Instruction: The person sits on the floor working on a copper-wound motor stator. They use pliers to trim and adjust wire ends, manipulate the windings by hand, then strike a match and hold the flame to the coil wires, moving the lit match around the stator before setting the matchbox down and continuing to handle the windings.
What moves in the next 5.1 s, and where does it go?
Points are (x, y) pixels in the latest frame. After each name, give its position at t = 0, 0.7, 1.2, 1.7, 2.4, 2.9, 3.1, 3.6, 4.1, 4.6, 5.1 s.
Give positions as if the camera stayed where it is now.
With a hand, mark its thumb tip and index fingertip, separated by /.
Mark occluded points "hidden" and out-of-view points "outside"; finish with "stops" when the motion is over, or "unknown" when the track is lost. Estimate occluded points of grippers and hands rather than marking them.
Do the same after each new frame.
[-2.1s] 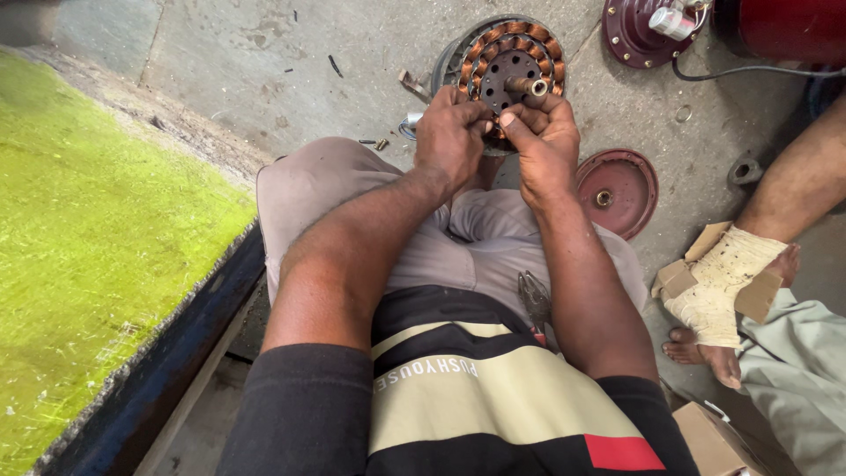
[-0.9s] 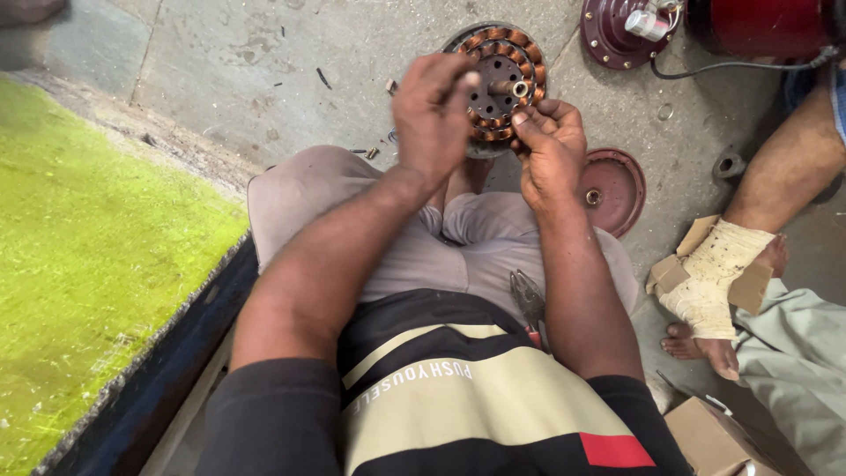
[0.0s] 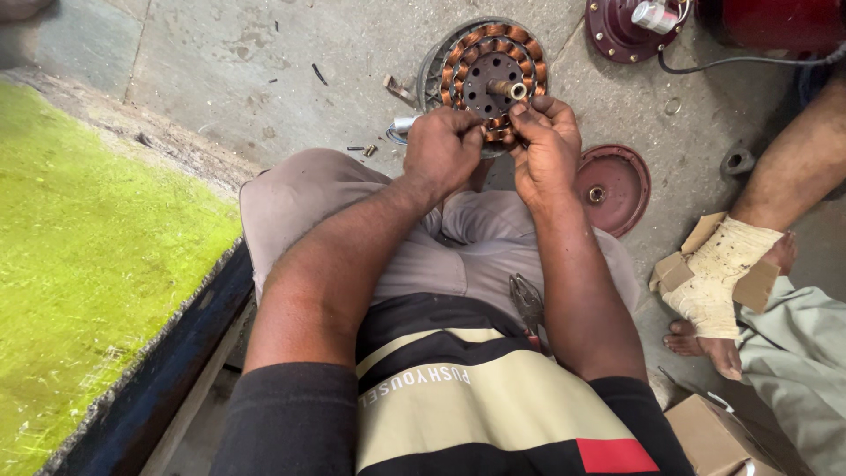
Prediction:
right hand: (517, 108)/(537, 96) (512, 112)/(533, 98) (512, 112)/(534, 99) (512, 115)/(533, 100) (503, 114)/(519, 96) (502, 129)/(504, 115) (500, 128)/(499, 115) (498, 129)/(499, 119) stops

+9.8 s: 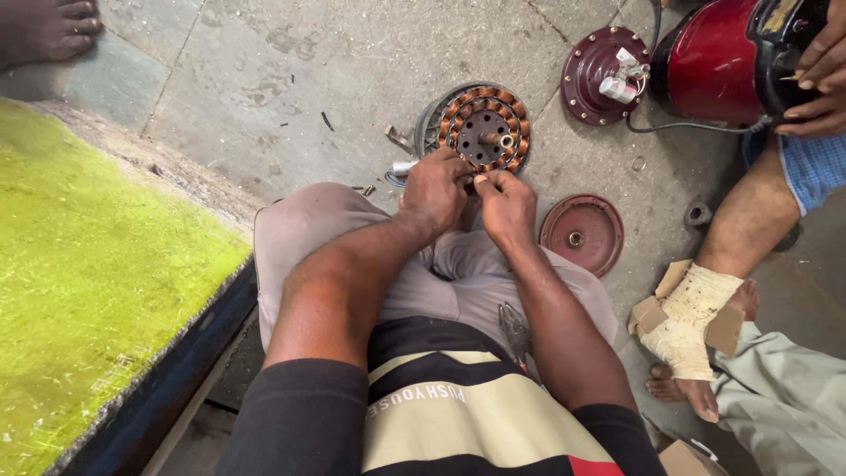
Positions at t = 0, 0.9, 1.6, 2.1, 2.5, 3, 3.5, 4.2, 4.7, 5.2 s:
left hand: (460, 176)/(469, 171) (459, 176)/(465, 161) (448, 173)/(443, 174) (467, 169)/(470, 179) (466, 167)/(469, 174) (464, 168)/(462, 176) stops
right hand: (480, 178)/(480, 182) (492, 190)/(494, 161) (472, 183)/(477, 163) (472, 191)/(476, 177) (471, 195)/(476, 179) (476, 193)/(479, 178) (476, 193)/(480, 178) (475, 193)/(478, 178) (473, 192)/(477, 180) (469, 197)/(472, 185)

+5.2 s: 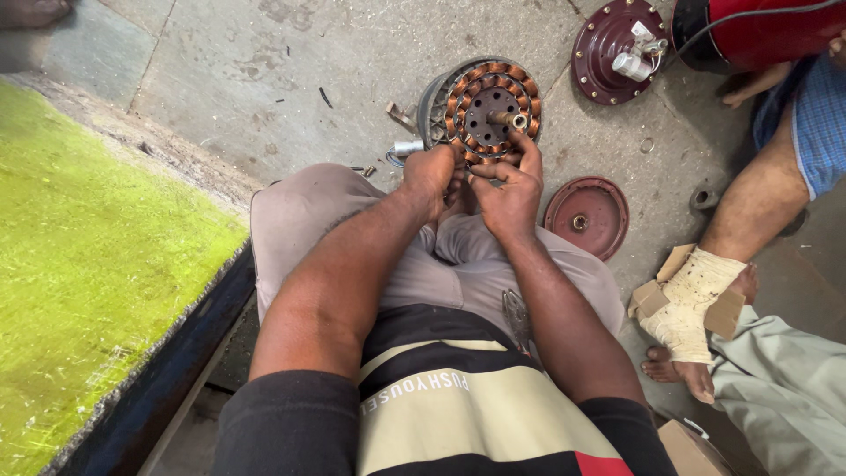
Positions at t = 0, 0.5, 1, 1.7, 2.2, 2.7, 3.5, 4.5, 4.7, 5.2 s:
left hand: (464, 143)/(465, 158) (467, 159)/(466, 163) (447, 173)/(449, 173) (443, 179)/(449, 182) (447, 172)/(448, 175) (454, 172)/(453, 168) (466, 156)/(455, 161) (459, 151)/(452, 162) (454, 144)/(450, 165) (454, 156)/(451, 163)
right hand: (472, 179)/(475, 167) (484, 192)/(486, 180) (475, 204)/(471, 193) (453, 159)/(457, 165) (467, 161)/(464, 163) (471, 165)/(470, 167) (468, 150)/(473, 162) (464, 156)/(465, 160) (463, 159)/(468, 164) (464, 167)/(469, 172)

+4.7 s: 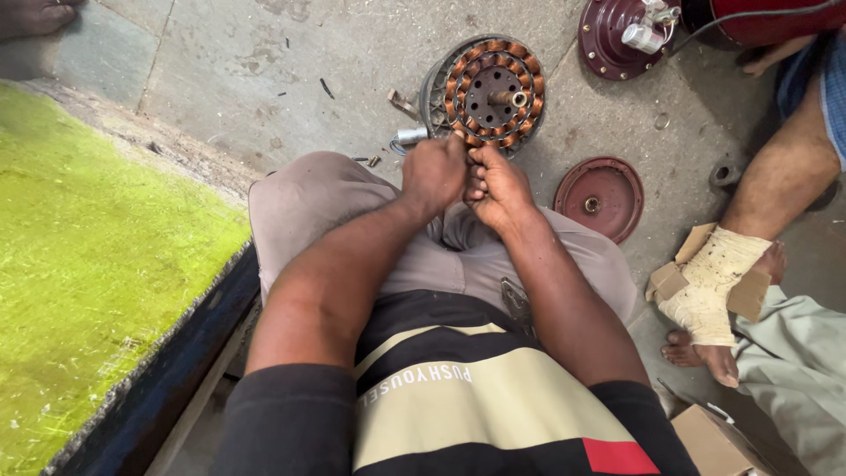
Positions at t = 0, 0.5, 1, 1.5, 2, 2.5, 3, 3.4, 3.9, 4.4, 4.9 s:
left hand: (459, 129)/(456, 151) (459, 141)/(457, 149) (455, 139)/(455, 152) (463, 143)/(461, 143) (461, 137)/(451, 149) (476, 133)/(471, 150) (464, 136)/(465, 141) (465, 142)/(468, 146) (468, 141)/(457, 152) (463, 122)/(456, 143) (456, 140)/(449, 157)
right hand: (469, 144)/(474, 149) (470, 152)/(476, 157) (469, 150)/(466, 149) (472, 156)/(471, 155) (470, 145)/(473, 153) (472, 146)/(468, 148) (479, 160)/(477, 147) (466, 155)/(463, 148) (477, 149)/(473, 145) stops

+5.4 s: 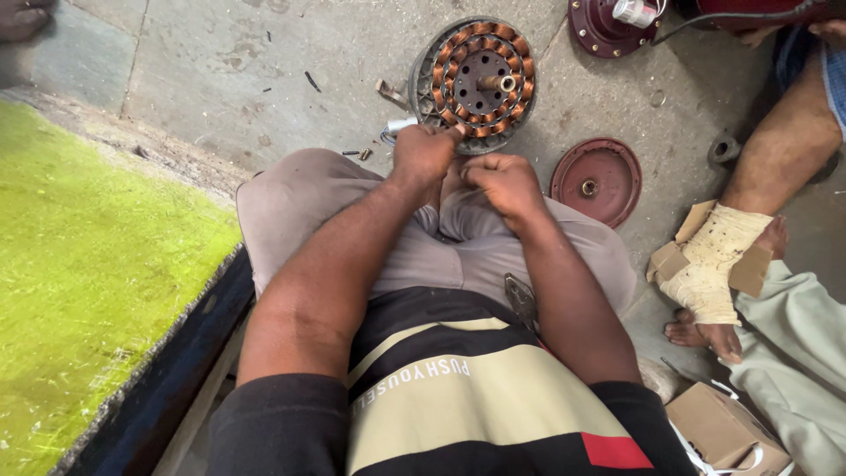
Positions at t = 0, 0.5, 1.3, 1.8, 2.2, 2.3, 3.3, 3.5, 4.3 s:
small black wire sleeve: hidden hidden hidden hidden hidden (466, 160) (551, 115) (550, 125) hidden
left hand: (465, 119)/(459, 142) (439, 132)/(443, 139) (445, 135)/(451, 114) (467, 153)/(473, 138) (454, 161)/(451, 155) (464, 161)/(463, 157) (449, 115)/(443, 122) (433, 114)/(426, 117) (408, 70)/(406, 116)
right hand: (463, 167)/(457, 166) (467, 168)/(463, 162) (513, 174)/(487, 127) (485, 160)/(473, 135) (467, 168)/(463, 156) (477, 162)/(472, 155) (556, 128)/(556, 118) (550, 131)/(554, 124) (577, 142)/(592, 127)

